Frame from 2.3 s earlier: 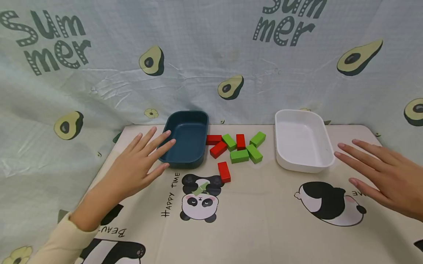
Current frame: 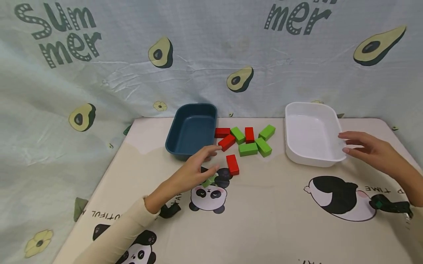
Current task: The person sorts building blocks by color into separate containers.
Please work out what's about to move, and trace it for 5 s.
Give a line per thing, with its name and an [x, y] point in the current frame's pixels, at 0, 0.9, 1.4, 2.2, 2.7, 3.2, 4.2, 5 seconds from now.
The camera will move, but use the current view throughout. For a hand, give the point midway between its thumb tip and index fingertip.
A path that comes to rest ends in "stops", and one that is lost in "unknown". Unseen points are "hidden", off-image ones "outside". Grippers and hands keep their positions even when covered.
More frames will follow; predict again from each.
left hand: [218, 158] [226, 159] [228, 163] stops

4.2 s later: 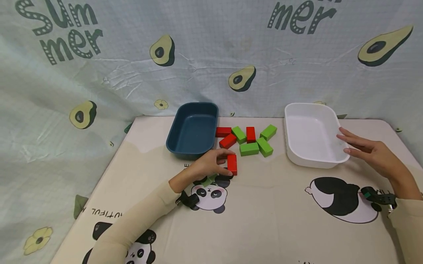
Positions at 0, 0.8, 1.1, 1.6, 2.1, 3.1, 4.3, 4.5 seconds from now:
red block: [232, 164] [234, 164] [237, 162] [237, 158] [240, 154] [243, 151] [249, 143] [249, 143]
left hand: [230, 165] [232, 164] [235, 162] [236, 158] [239, 154] [241, 150] [247, 142] [247, 142]

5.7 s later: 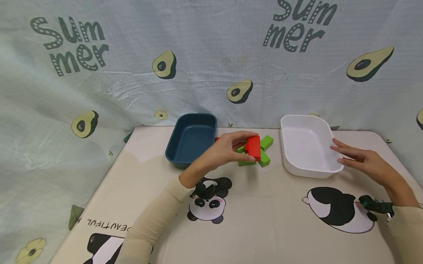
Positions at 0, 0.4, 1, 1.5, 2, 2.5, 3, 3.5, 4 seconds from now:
red block: [254, 148] [257, 148] [264, 146] [267, 146] [273, 145] [283, 143] [289, 143] [295, 146] [300, 146]
left hand: [253, 148] [256, 147] [262, 145] [265, 143] [271, 143] [281, 142] [289, 142] [294, 146] [300, 146]

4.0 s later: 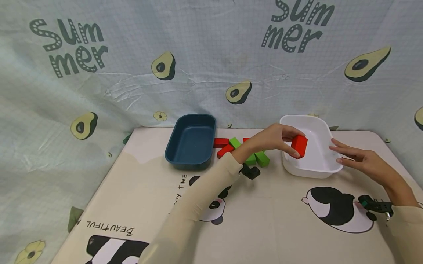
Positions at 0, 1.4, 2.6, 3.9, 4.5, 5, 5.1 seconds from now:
red block: [299, 146] [296, 136] [315, 137] [306, 150] stops
left hand: [299, 146] [297, 136] [313, 134] [306, 143] [285, 132] [252, 137] [250, 138]

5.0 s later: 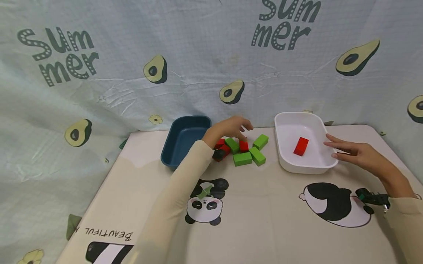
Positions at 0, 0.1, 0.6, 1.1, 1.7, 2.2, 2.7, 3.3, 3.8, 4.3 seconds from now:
red block: [243, 145] [243, 145] [243, 145] [245, 145] [245, 145] [244, 142] [244, 139] [248, 142] [249, 142] [253, 139]
left hand: [247, 136] [245, 137] [242, 142] [244, 145] [243, 145] [243, 143] [244, 139] [248, 143] [249, 143] [252, 140]

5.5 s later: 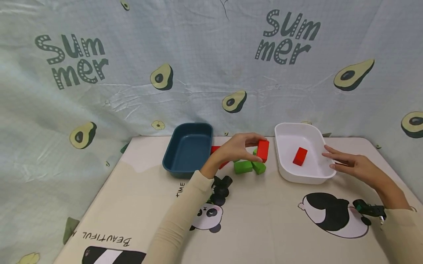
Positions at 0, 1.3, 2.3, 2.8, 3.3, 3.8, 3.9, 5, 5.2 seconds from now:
red block: [262, 150] [277, 151] [280, 149] [283, 150] [287, 151] [287, 149] [287, 149] [288, 144] [288, 144]
left hand: [261, 151] [275, 152] [279, 150] [282, 150] [286, 151] [286, 149] [286, 148] stops

